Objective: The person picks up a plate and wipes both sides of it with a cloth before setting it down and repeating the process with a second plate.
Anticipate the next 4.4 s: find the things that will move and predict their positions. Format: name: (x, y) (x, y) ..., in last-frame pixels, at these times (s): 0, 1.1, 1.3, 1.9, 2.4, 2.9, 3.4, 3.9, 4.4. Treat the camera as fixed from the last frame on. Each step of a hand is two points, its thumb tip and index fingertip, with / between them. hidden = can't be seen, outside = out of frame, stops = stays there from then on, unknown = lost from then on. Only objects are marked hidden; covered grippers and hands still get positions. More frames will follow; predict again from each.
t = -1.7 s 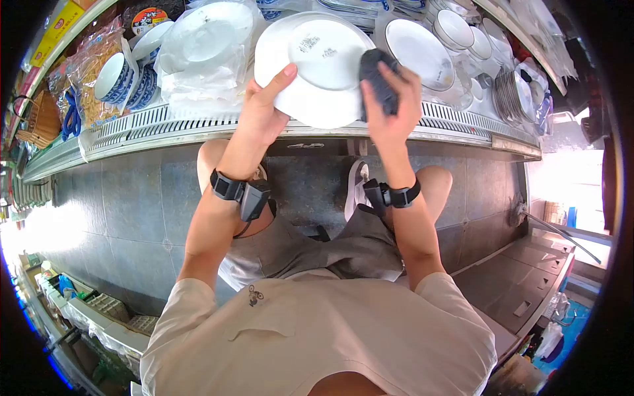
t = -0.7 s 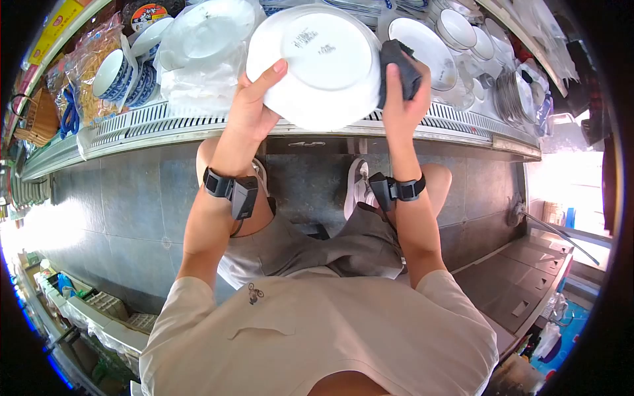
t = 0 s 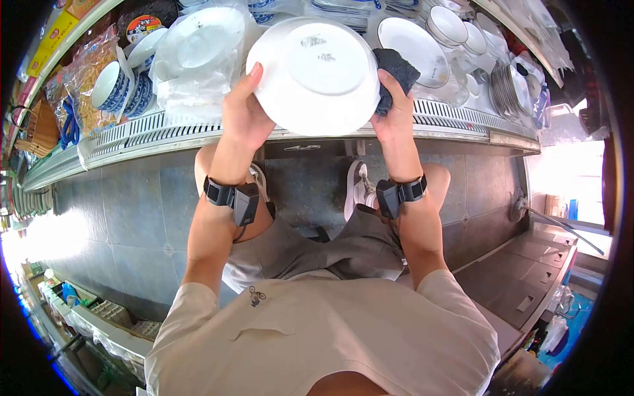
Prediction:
white floral plate: (313, 76) (316, 79) (307, 73) (313, 70) (368, 131) (349, 112) (343, 100) (343, 94) (338, 93)
dark gray cloth: (395, 75) (394, 74) (356, 96) (444, 77) (464, 94) (462, 94) (455, 91) (452, 86) (443, 91)
left hand: (258, 64)/(285, 51) (290, 84)/(292, 57) (289, 76)/(286, 52) (289, 92)/(284, 47) (349, 169)/(380, 148) (329, 144)/(361, 126) (336, 130)/(357, 111) (351, 137)/(357, 106) (365, 151)/(365, 106)
right hand: (378, 74)/(379, 61) (388, 66)/(394, 62) (343, 104)/(356, 81) (453, 67)/(446, 62) (483, 91)/(470, 87) (482, 90)/(470, 87) (474, 86)/(460, 80) (470, 82)/(458, 79) (463, 76)/(447, 74)

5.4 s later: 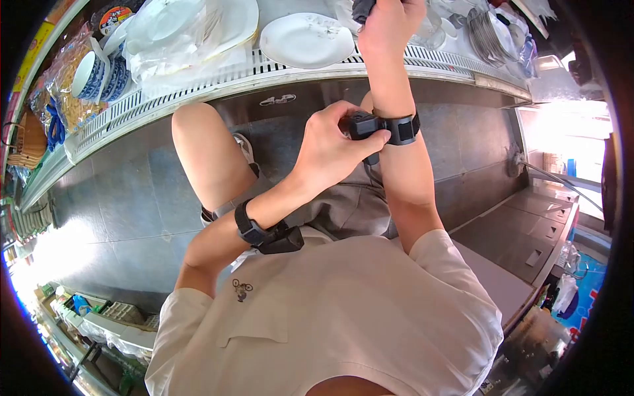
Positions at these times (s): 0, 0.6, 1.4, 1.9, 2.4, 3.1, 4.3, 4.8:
dark gray cloth: (363, 9) (357, 8) (357, 33) (323, 37) (310, 5) outside (401, 5) (416, 12)
translucent white wrapping sheet: (170, 22) (170, 22) (170, 22) (170, 22) (170, 22) (176, 21) (230, 3) (315, 40)
left hand: (382, 137)/(367, 123) (382, 139)/(368, 125) (378, 127)/(385, 111) (377, 133)/(381, 127) (347, 110)/(356, 103) (167, 60)/(164, 39) outside (300, 49)/(317, 37)
right hand: outside outside outside outside outside outside outside (435, 3)/(421, 7)

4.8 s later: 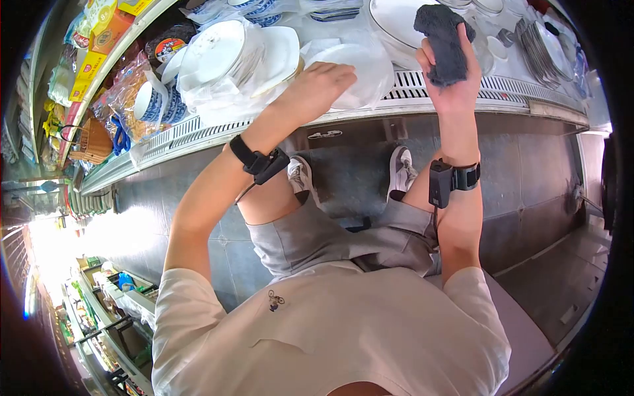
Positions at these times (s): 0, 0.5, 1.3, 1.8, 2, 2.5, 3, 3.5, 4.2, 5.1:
dark gray cloth: (444, 42) (413, 46) (414, 44) (414, 44) (414, 44) (411, 43) (409, 41) (404, 40) (384, 41) (387, 40)
left hand: (334, 90)/(350, 77) (316, 89)/(326, 78) (374, 93)/(377, 70) (376, 91)/(367, 61) (380, 83)/(370, 57) (381, 86)/(373, 61) (379, 85)/(373, 57) (301, 46)/(297, 39) (191, 67)/(179, 71) (187, 64)/(187, 50)
right hand: (463, 27)/(448, 35) (423, 26)/(413, 32) (422, 23)/(415, 29) (422, 23)/(415, 29) (420, 23)/(414, 27) (418, 21)/(412, 28) (416, 22)/(407, 25) (409, 21)/(402, 27) (390, 18)/(384, 27) (391, 21)/(383, 25)

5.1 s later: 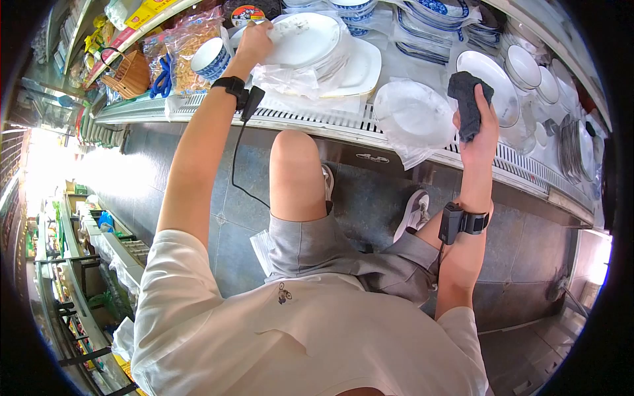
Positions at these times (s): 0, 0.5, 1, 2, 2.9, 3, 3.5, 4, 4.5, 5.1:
dark gray cloth: (469, 102) (468, 100) (464, 99) (472, 104) (469, 102) (469, 102) (474, 102) (474, 106) (435, 94) (372, 94)
white floral plate: (299, 40) (299, 40) (298, 40) (297, 39) (292, 36) (291, 37) (261, 27) (363, 80) (400, 85) (376, 73)
left hand: (267, 38)/(272, 25) (267, 36)/(261, 33) (268, 40)/(259, 37) (276, 33)/(256, 29) (262, 6)/(269, 16) (263, 4)/(273, 17) (213, 12)/(233, 16) (289, 39)/(324, 48) (349, 49)/(376, 64) (325, 55)/(352, 61)
right hand: (479, 88)/(469, 87) (478, 86)/(467, 86) (474, 85)/(464, 84) (484, 89)/(474, 92) (480, 87)/(470, 87) (478, 88)/(469, 87) (491, 90)/(477, 92) (491, 102)/(473, 92) (430, 91)/(438, 78) (370, 109)/(365, 85)

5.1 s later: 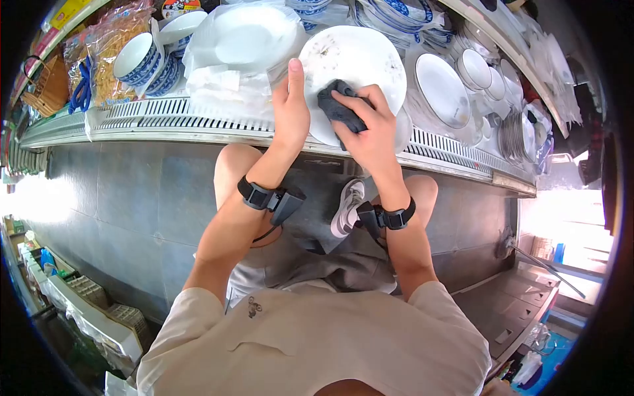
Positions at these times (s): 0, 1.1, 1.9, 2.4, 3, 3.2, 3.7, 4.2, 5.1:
dark gray cloth: (342, 106) (353, 96) (347, 113) (352, 95) (366, 90) (333, 124) (365, 90) (390, 96) (327, 110)
white floral plate: (352, 84) (358, 96) (372, 96) (369, 103) (368, 104) (359, 95) stops
left hand: (293, 59)/(315, 64) (314, 73)/(323, 83) (321, 74)/(337, 80) (313, 78)/(336, 83) (318, 82)/(338, 88) (299, 77)/(325, 79) (316, 81)/(330, 91) (302, 75)/(330, 91) (295, 75)/(326, 79)
right hand: (337, 121)/(336, 96) (346, 105)/(355, 80) (345, 129)/(347, 101) (348, 107)/(351, 79) (361, 100)/(366, 74) (331, 140)/(325, 114) (360, 101)/(364, 73) (383, 99)/(392, 77) (328, 127)/(326, 102)

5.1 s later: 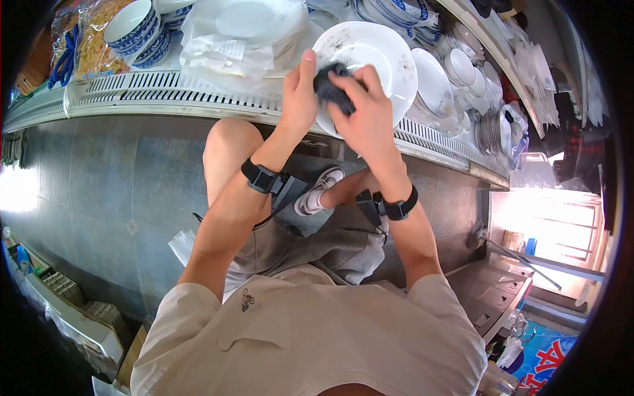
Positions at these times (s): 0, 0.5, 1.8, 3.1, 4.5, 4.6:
dark gray cloth: (334, 87) (374, 70) (349, 90) (342, 80) (337, 123) (354, 118)
left hand: (306, 50)/(331, 59) (318, 57)/(340, 71) (304, 52)/(331, 66) (307, 55)/(332, 66) (298, 58)/(321, 62) (300, 54)/(325, 61)
right hand: (332, 104)/(334, 78) (369, 77)/(376, 56) (344, 97)/(349, 73) (341, 95)/(343, 69) (332, 131)/(338, 110) (351, 130)/(356, 108)

